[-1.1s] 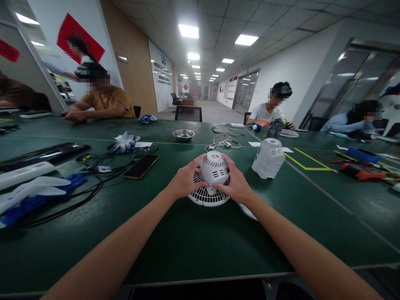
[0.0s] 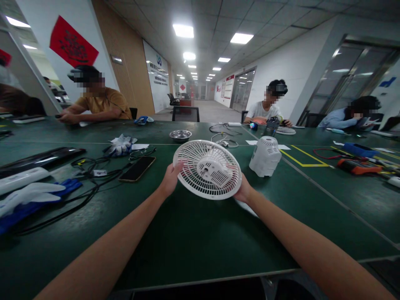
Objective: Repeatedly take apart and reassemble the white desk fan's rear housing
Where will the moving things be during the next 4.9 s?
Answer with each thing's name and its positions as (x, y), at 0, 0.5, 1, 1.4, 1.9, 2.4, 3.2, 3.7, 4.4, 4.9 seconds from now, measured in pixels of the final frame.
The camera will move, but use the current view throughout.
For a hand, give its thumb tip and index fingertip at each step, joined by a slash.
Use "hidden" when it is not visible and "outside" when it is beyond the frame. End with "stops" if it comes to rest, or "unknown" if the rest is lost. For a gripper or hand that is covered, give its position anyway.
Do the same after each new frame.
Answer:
white vented motor housing: (216, 163) (229, 159) (241, 154) (242, 162) (245, 166) (245, 166) (245, 166) (254, 168) (254, 167) (258, 169)
white vented motor housing: (267, 150) (267, 150) (267, 150) (267, 150) (268, 149) (266, 148) (252, 141) (264, 141) (265, 142) (268, 142)
white vented motor housing: (263, 166) (263, 166) (263, 166) (263, 166) (263, 166) (262, 165) (250, 157) (260, 156) (261, 157) (264, 158)
left hand: (184, 160)/(188, 160) (192, 167)/(191, 167) (192, 169)/(190, 170) (187, 167)/(185, 168) stops

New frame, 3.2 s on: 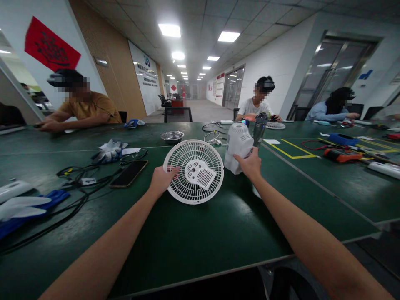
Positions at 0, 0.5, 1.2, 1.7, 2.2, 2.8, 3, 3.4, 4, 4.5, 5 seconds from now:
white fan grille with motor: (194, 172) (193, 171) (194, 172) (193, 171) (194, 171) (194, 171) (194, 172) (194, 172) (195, 171) (196, 162) (194, 182)
white vented motor housing: (233, 166) (242, 163) (243, 163) (247, 164) stops
white vented motor housing: (241, 137) (252, 136) (253, 138) (256, 138) (255, 135) (219, 153) (219, 157) stops
white vented motor housing: (236, 153) (245, 151) (247, 152) (249, 153) (250, 148) stops
left hand: (179, 168)/(178, 169) (179, 168)/(178, 169) (179, 169)/(178, 169) (179, 168)/(178, 169) (180, 168)/(178, 169) (179, 168)/(178, 169) (179, 168)/(178, 169) (179, 168)/(178, 169) (179, 168)/(178, 168) (169, 159)/(175, 165) (178, 168)/(181, 169)
right hand: (235, 155)/(249, 148) (247, 151)/(261, 145) (246, 153)/(259, 147) (252, 149)/(265, 143) (250, 148)/(268, 139) (221, 164)/(230, 154) (220, 168)/(228, 160) (225, 166)/(228, 163) (212, 168)/(206, 178) (215, 164)/(215, 167) (208, 181)/(212, 173)

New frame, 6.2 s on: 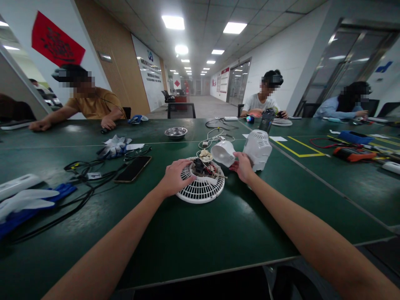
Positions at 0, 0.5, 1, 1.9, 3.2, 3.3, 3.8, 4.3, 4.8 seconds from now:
white fan grille with motor: (199, 181) (199, 184) (199, 185) (197, 193) (197, 193) (197, 193) (197, 194) (197, 194) (200, 195)
white vented motor housing: (224, 153) (203, 161) (204, 163) (203, 167) (202, 168) stops
left hand: (196, 176)/(193, 163) (197, 177)/(193, 164) (198, 178)/(192, 166) (199, 183)/(194, 171) (199, 182)/(195, 170) (199, 182)/(195, 170) (200, 183)/(194, 170) (199, 184)/(195, 169) (201, 191)/(193, 151)
right hand: (233, 153)/(235, 152) (214, 173)/(219, 152) (212, 178)/(214, 154) (210, 183)/(212, 156) (210, 182)/(211, 157) (210, 182)/(211, 157) (211, 182)/(211, 158) (210, 182)/(210, 158) (212, 187)/(211, 156)

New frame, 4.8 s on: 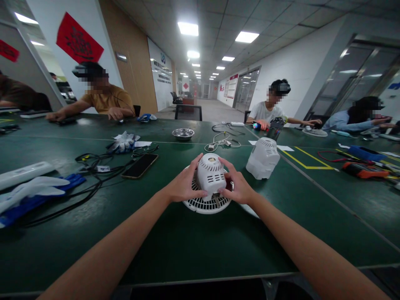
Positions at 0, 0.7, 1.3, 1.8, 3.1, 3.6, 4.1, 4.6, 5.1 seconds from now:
white fan grille with motor: (206, 197) (206, 199) (206, 199) (207, 189) (212, 176) (205, 174) (201, 170) stops
white vented motor housing: (260, 168) (260, 168) (260, 168) (260, 168) (260, 168) (260, 168) (262, 168) (262, 163) (248, 161)
white vented motor housing: (211, 173) (210, 174) (211, 174) (213, 168) (225, 165) (241, 162) (243, 170) stops
white vented motor housing: (266, 152) (266, 152) (266, 152) (266, 152) (266, 152) (266, 152) (267, 151) (268, 148) (250, 144)
left hand: (207, 194)/(202, 154) (206, 195)/(204, 159) (208, 196)/(206, 159) (206, 178)/(202, 155) (196, 167)/(195, 169) (191, 166)/(189, 168) (187, 164)/(185, 166) stops
right hand: (218, 191)/(219, 159) (219, 195)/(216, 163) (218, 194)/(216, 163) (221, 180)/(223, 154) (230, 166)/(231, 158) (239, 169)/(243, 155) (260, 160)/(277, 148) (257, 160)/(275, 155) (242, 159)/(258, 150)

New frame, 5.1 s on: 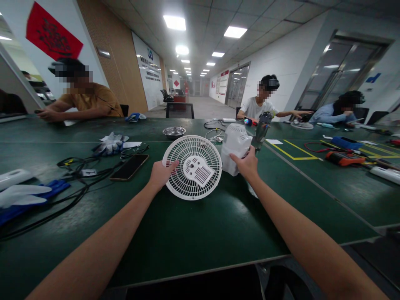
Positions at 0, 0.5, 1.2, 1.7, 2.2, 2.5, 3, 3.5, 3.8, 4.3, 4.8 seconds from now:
white vented motor housing: (234, 154) (251, 152) (250, 152) (249, 152) (249, 151) (249, 151) (254, 146) stops
white vented motor housing: (230, 168) (247, 163) stops
white vented motor housing: (238, 138) (259, 138) (260, 138) (259, 137) (258, 136) (258, 136) (255, 130) (224, 154) stops
left hand: (178, 163)/(177, 164) (178, 162)/(177, 164) (178, 163)/(177, 164) (179, 162)/(177, 164) (179, 162)/(177, 164) (178, 163)/(177, 164) (178, 163)/(177, 163) (179, 162)/(178, 164) (178, 163)/(177, 164) (178, 163)/(177, 164) (173, 155)/(178, 162)
right hand: (232, 154)/(247, 144) (251, 150)/(269, 144) (255, 147)/(270, 142) (255, 147)/(269, 140) (254, 147)/(269, 139) (255, 146)/(269, 139) (250, 146)/(272, 135) (223, 161)/(232, 152) (223, 167)/(231, 164) (213, 165)/(206, 178) (215, 162)/(211, 164)

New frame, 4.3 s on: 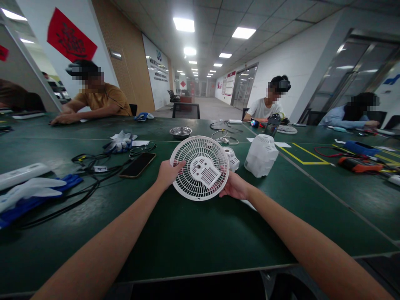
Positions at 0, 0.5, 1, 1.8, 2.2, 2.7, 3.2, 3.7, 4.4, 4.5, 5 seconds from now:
white fan grille with motor: (200, 167) (202, 163) (197, 179) (198, 182) (199, 181) (199, 184) (198, 191) stops
white vented motor housing: (231, 160) (231, 160) (231, 160) (229, 156) (223, 156) (208, 159) (207, 167) stops
left hand: (185, 163)/(184, 164) (180, 154)/(184, 162) (182, 159)/(187, 165) (185, 163)/(185, 162) (188, 166)/(188, 159) (193, 173)/(194, 153) (196, 177)/(198, 166) (200, 182)/(199, 168) stops
right hand: (220, 166)/(212, 179) (222, 164)/(218, 166) (215, 181)/(221, 173) (234, 161)/(237, 155) (235, 157)/(230, 160) (217, 172)/(222, 153) (216, 179)/(217, 156) (215, 179)/(215, 157) stops

